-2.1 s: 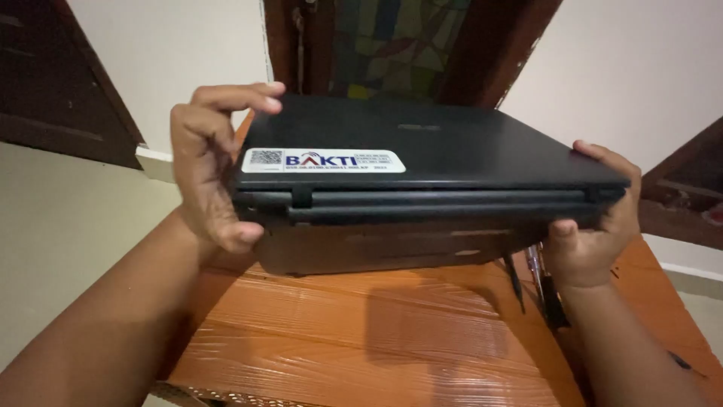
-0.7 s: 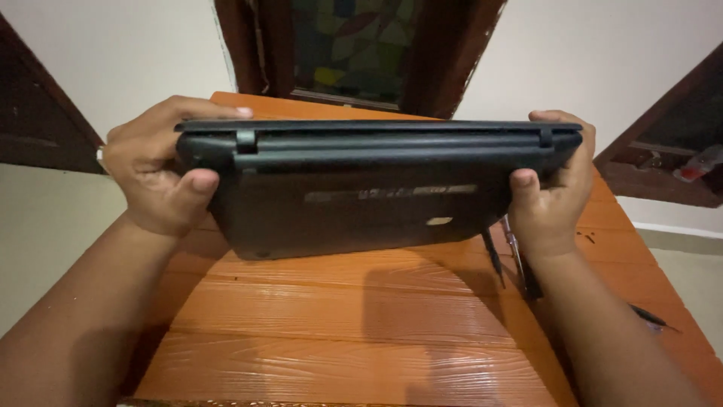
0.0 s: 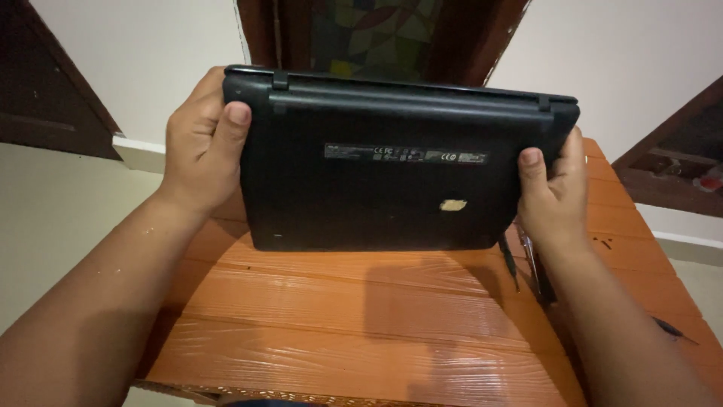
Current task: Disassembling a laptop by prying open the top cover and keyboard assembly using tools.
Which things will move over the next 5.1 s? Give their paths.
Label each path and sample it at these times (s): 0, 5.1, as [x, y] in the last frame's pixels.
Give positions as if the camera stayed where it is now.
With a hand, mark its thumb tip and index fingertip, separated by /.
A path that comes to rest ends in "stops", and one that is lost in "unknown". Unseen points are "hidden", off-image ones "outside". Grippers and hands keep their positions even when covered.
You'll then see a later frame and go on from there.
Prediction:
left hand: [238, 105]/[266, 119] [279, 107]/[277, 90]

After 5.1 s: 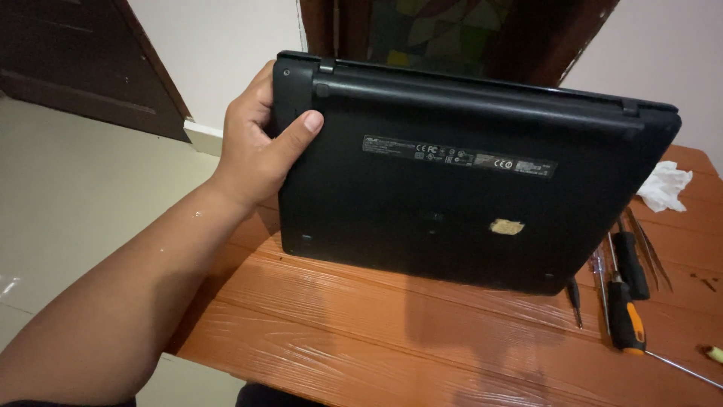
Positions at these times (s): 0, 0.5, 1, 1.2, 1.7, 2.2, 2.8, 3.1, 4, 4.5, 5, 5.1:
black ASUS laptop: [446, 187] [444, 184] [432, 180] stops
left hand: [318, 111]/[319, 93] [328, 118]/[323, 86] [303, 104]/[310, 88] [301, 104]/[307, 87] [301, 104]/[306, 92] [300, 105]/[305, 89] [301, 105]/[305, 92] [303, 107]/[304, 94] [313, 115]/[308, 89] stops

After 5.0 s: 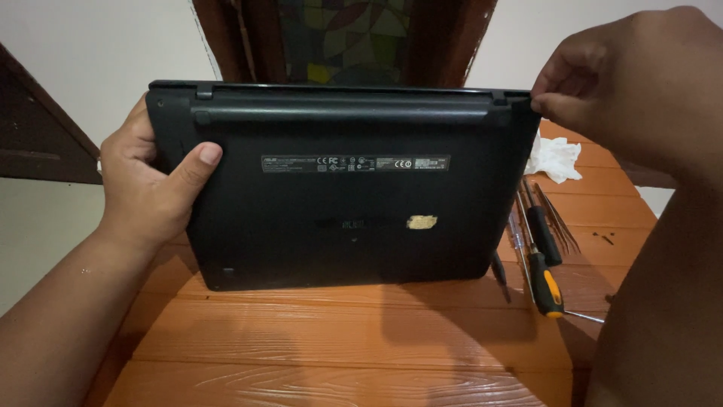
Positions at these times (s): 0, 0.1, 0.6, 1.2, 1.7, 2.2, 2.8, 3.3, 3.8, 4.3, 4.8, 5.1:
right hand: [545, 99]/[548, 104] [542, 97]/[549, 100] [538, 95]/[549, 98] [535, 95]/[547, 100] [537, 95]/[547, 99] [538, 91]/[547, 99] [448, 155]/[480, 113] [454, 168]/[473, 110] [448, 167]/[474, 110] [439, 168]/[482, 104] [432, 168]/[472, 100] [432, 168]/[473, 101]

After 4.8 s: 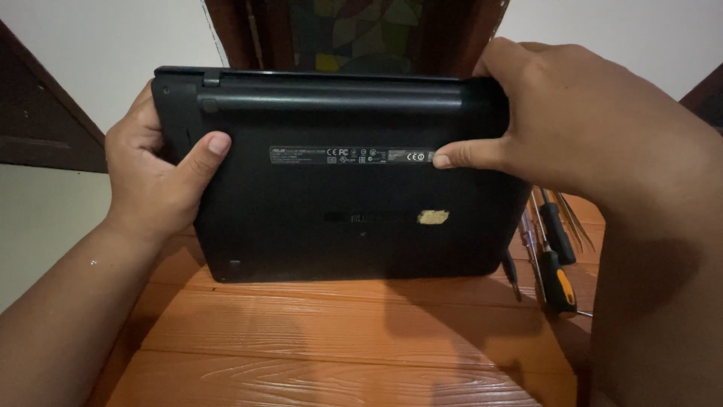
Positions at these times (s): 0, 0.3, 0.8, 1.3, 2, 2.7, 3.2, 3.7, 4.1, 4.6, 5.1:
black ASUS laptop: [357, 180] [358, 180] [357, 180] [359, 183] [364, 181] [377, 156] [376, 142] [382, 158] [383, 167] [369, 142] [368, 140]
left hand: [222, 131]/[216, 106] [222, 132]/[216, 108] [222, 131]/[214, 108] [224, 127]/[220, 103] [240, 186]/[243, 139] [246, 164]/[226, 134] [245, 189]/[204, 118] [206, 208]/[200, 141] [215, 202]/[198, 171] [228, 213]/[168, 108] [214, 156]/[180, 95]
right hand: [442, 161]/[486, 90] [443, 160]/[487, 91] [443, 163]/[483, 91] outside/[613, 0] [512, 146]/[502, 128] [571, 125]/[564, 123] [584, 160]/[580, 118] [595, 143]/[585, 85] [605, 139]/[597, 74] [617, 166]/[613, 89] [591, 160]/[602, 96]

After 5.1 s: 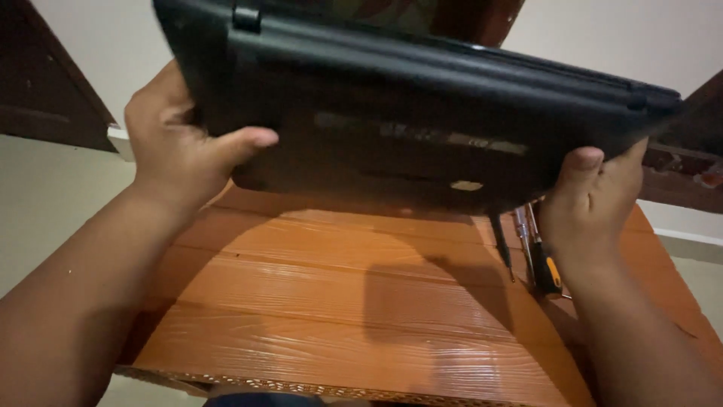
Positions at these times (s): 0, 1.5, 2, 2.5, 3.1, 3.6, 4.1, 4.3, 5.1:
black ASUS laptop: [407, 130] [377, 152] [382, 148] [388, 154] [386, 158] [395, 198] [413, 160] [399, 188] [365, 225]
left hand: [269, 133]/[239, 77] [250, 110]/[255, 96] [242, 102]/[234, 113] [261, 90]/[264, 105] [259, 90]/[267, 87] [267, 92]/[292, 124] [217, 75]/[269, 102] [275, 112]/[296, 133] [295, 186]/[253, 199]
right hand: [593, 158]/[601, 109] [522, 160]/[536, 123] [539, 166]/[570, 120] [545, 135]/[549, 113] [541, 129]/[542, 121] [531, 130]/[513, 140] [536, 130]/[515, 136] [524, 136]/[513, 141] [446, 184]/[470, 171]

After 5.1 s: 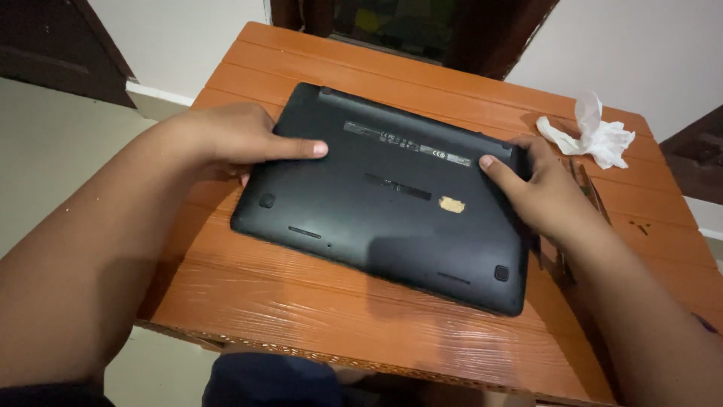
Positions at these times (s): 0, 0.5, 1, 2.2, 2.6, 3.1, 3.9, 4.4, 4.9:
black ASUS laptop: [390, 198] [379, 202] [380, 209] [373, 207] [381, 209] [379, 213] [364, 241] [348, 257] [357, 278]
left hand: [320, 150]/[275, 162] [326, 132]/[260, 154] [326, 141]/[245, 169] [330, 134]/[267, 137] [324, 121]/[279, 135] [317, 137]/[279, 127] [325, 135]/[296, 121] [339, 161]/[310, 158] [352, 184]/[299, 174]
right hand: [479, 159]/[505, 147] [469, 164]/[494, 158] [472, 166]/[497, 169] [448, 232]/[462, 154] [432, 167]/[458, 152] [371, 127]/[404, 143] [358, 132]/[390, 165] [339, 158]/[363, 164] [310, 372]/[333, 281]

